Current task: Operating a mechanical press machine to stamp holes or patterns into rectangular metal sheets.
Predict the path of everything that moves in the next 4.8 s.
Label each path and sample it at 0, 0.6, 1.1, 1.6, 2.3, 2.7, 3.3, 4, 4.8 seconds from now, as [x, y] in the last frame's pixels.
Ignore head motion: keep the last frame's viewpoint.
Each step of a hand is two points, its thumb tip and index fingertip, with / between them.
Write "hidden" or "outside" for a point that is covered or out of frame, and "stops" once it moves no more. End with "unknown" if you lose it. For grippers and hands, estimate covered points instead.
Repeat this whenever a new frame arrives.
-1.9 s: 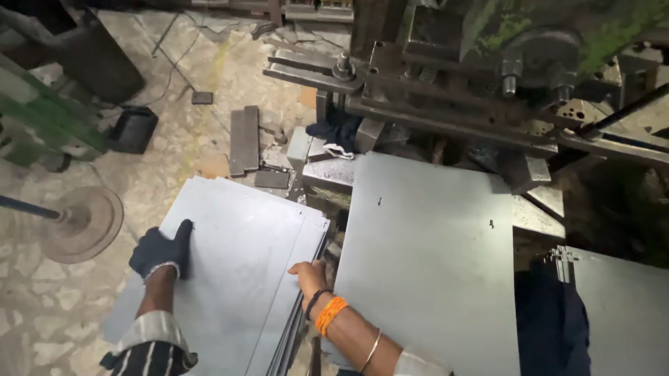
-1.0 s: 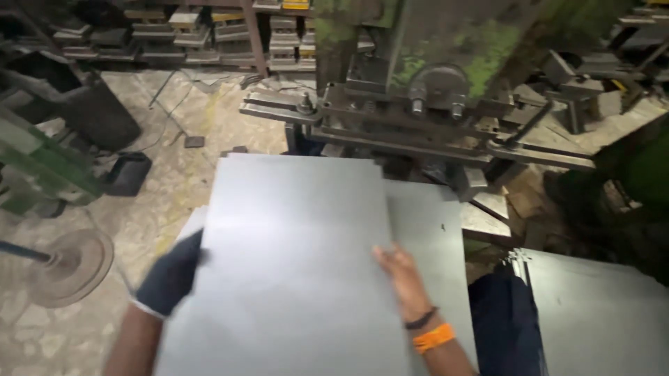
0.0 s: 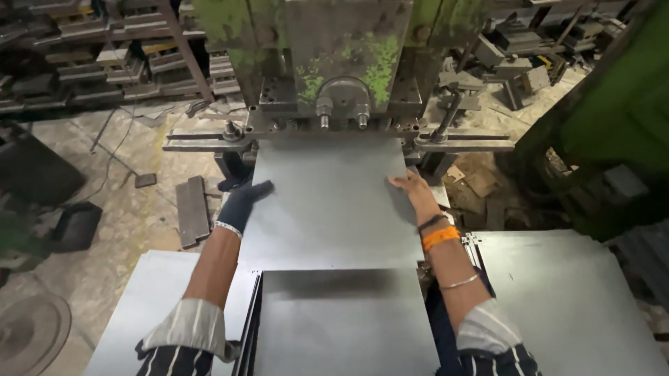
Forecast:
rectangular metal sheet: [330, 193] [332, 190] [335, 189] [333, 188] [335, 189] [335, 191] [333, 188] [338, 285] [348, 274]
small stack of metal sheets: [343, 313] [343, 313] [343, 313] [343, 313] [343, 313] [343, 313] [343, 313] [356, 348] outside
left hand: [281, 187]/[268, 176] [277, 178]/[269, 171] [280, 178]/[267, 174] [279, 175]/[269, 172] [287, 175]/[273, 173] [283, 176]/[273, 174] [290, 172]/[270, 174] [268, 293]/[256, 257] [295, 250]/[270, 238]
right hand: [388, 180]/[391, 172] [390, 173]/[394, 166] [389, 174]/[393, 165] [388, 171]/[393, 166] [392, 172]/[395, 165] [389, 173]/[392, 166] [396, 171]/[403, 162] [400, 279]/[403, 251] [407, 254]/[405, 250]

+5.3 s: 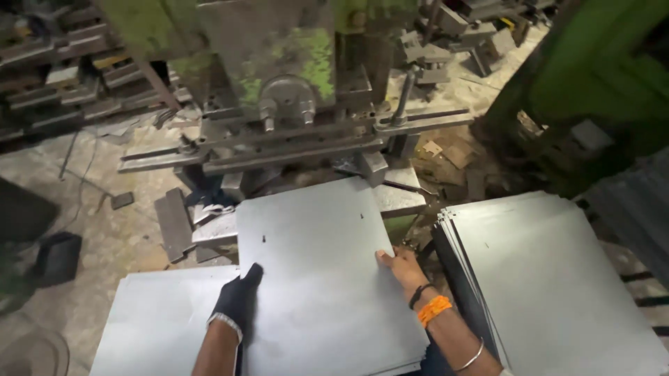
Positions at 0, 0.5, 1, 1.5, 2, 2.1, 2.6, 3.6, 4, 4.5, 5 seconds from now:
rectangular metal sheet: [322, 280] [387, 298] [569, 279] [538, 286] [531, 282] [532, 285] [532, 297] [509, 274] stops
small stack of metal sheets: [387, 369] outside outside hidden hidden hidden hidden hidden hidden hidden hidden
rectangular metal sheet: [162, 329] [162, 329] [162, 329] [162, 329] [162, 329] [162, 329] [162, 329] [162, 329] [162, 329] outside outside
left hand: [257, 270]/[250, 283] [322, 284]/[306, 276] [512, 247]/[492, 258] [497, 276]/[459, 245] [510, 281]/[462, 235] [508, 283]/[462, 234] [494, 268]/[461, 235] [319, 236]/[319, 230] [201, 264]/[205, 260] [128, 310]/[101, 294] [39, 354]/outside
right hand: [380, 255]/[381, 255] [464, 289]/[462, 293] [668, 274]/[662, 278] [589, 275]/[602, 281] [577, 249]/[586, 259] [577, 251]/[585, 263] [565, 255]/[591, 256] [362, 242]/[360, 235] [227, 280]/[229, 271] [184, 326]/[182, 319] [179, 344]/[177, 340]

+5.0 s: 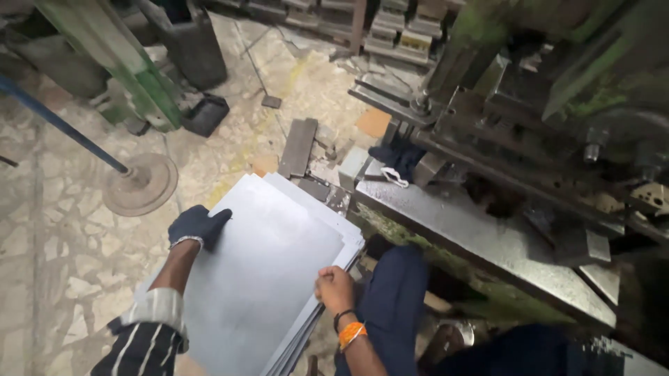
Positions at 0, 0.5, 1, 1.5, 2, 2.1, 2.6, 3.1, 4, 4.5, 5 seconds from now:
rectangular metal sheet: [243, 282] [309, 256] [517, 291] [545, 233] [553, 228] [559, 229] [537, 223] [531, 220] [474, 309] [479, 318] [482, 318]
left hand: [226, 213]/[207, 227] [243, 184]/[241, 187] [414, 253]/[412, 241] [472, 188]/[454, 177] [475, 179]/[461, 172] [487, 181]/[464, 175] [484, 179]/[462, 175] [479, 178]/[461, 172] [413, 279]/[403, 257] [425, 282]/[419, 266] [430, 287]/[425, 274]
right hand: [322, 282]/[321, 276] [379, 277]/[376, 253] [598, 336]/[594, 303] [632, 249]/[624, 243] [639, 240]/[638, 244] [642, 238]/[641, 242] [619, 238]/[620, 236] [615, 236]/[618, 237] [564, 356]/[566, 332] [565, 365]/[566, 343] [568, 366]/[573, 344]

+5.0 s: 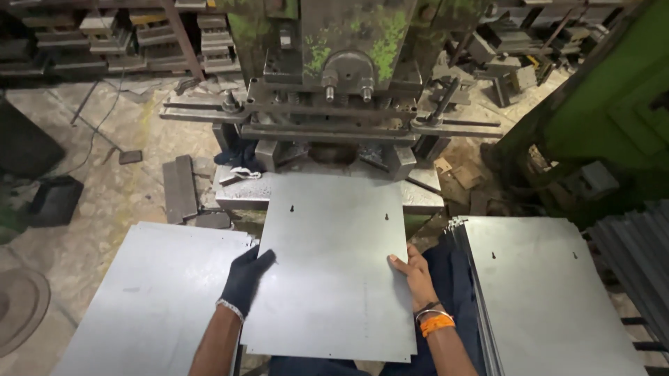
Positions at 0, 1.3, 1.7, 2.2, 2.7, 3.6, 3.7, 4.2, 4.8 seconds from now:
rectangular metal sheet: [152, 301] [152, 301] [146, 321] [128, 318] [229, 269] [326, 175] [327, 173] [329, 176] [324, 177]
left hand: [270, 258]/[270, 251] [215, 250]/[219, 248] [126, 273]/[87, 275] [54, 271]/[45, 284] [132, 228]/[142, 233] [265, 158]/[263, 154] [275, 152]/[265, 153] stops
right hand: [391, 262]/[392, 245] [234, 276]/[236, 261] [193, 290]/[204, 279] [193, 300]/[215, 288] [298, 262]/[315, 244] [390, 166]/[390, 157] [387, 163]/[389, 155] [383, 160]/[389, 157] [382, 159]/[385, 155]

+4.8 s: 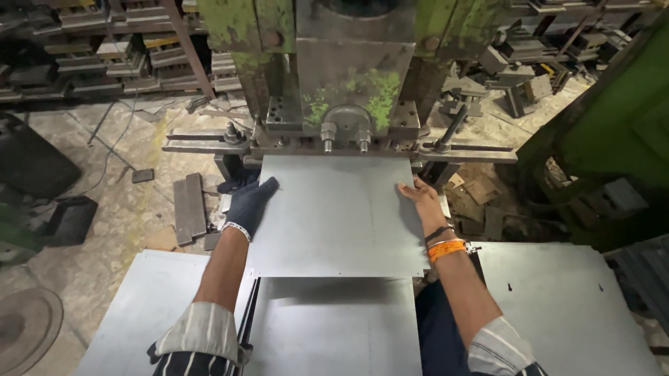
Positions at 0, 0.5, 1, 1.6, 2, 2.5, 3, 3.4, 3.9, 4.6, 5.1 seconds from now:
rectangular metal sheet: [338, 204] [342, 232] [345, 290] [351, 292] stops
rectangular metal sheet: [162, 308] [162, 308] [162, 308] [162, 308] [129, 374] [123, 373] [147, 318] [317, 261] [343, 203] [345, 194] [341, 193]
left hand: [284, 182]/[274, 184] [287, 223]/[271, 211] [285, 286]/[272, 269] [271, 275]/[261, 259] [176, 291]/[152, 276] [90, 326]/[72, 351] [71, 317]/[80, 318] [257, 275]/[253, 257] [292, 192]/[274, 191] [288, 181]/[279, 178] [288, 177]/[278, 174]
right hand: [400, 185]/[403, 181] [405, 231]/[415, 212] [415, 284]/[418, 263] [279, 293]/[281, 271] [217, 308]/[242, 283] [211, 329]/[231, 310] [229, 305]/[228, 288] [392, 253]/[389, 243] [409, 193]/[408, 185] [406, 177]/[408, 175] [401, 176]/[404, 173]

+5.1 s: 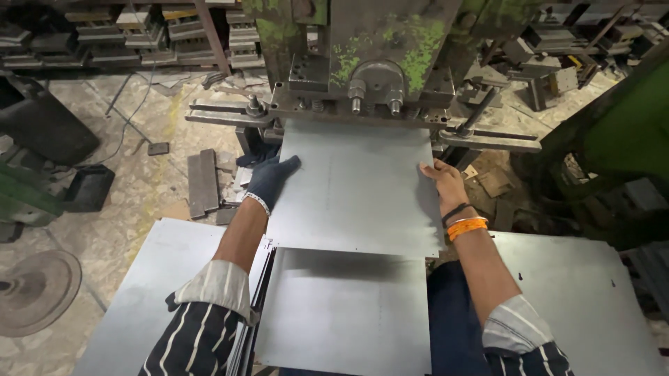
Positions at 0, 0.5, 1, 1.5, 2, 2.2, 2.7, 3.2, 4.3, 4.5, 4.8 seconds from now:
rectangular metal sheet: [355, 178] [357, 174] [356, 214] [359, 257] stops
rectangular metal sheet: [167, 287] [167, 287] [167, 287] [167, 287] [167, 287] [167, 287] [153, 331] [146, 332] [204, 294] [244, 286] [293, 273]
left hand: [302, 158]/[292, 155] [304, 159]/[294, 157] [303, 210]/[284, 193] [271, 257]/[261, 239] [204, 271]/[199, 259] [157, 254]/[133, 237] [121, 288]/[74, 284] [111, 286]/[79, 309] [133, 323]/[126, 300] [178, 302]/[159, 283] [224, 287]/[220, 262]
right hand: [419, 164]/[422, 161] [425, 163]/[428, 160] [427, 217]/[432, 201] [433, 274]/[442, 253] [227, 291]/[235, 275] [224, 293]/[233, 280] [222, 292]/[221, 286] [212, 309]/[214, 301] [272, 270]/[277, 261] [319, 265]/[319, 251] [369, 265]/[372, 248]

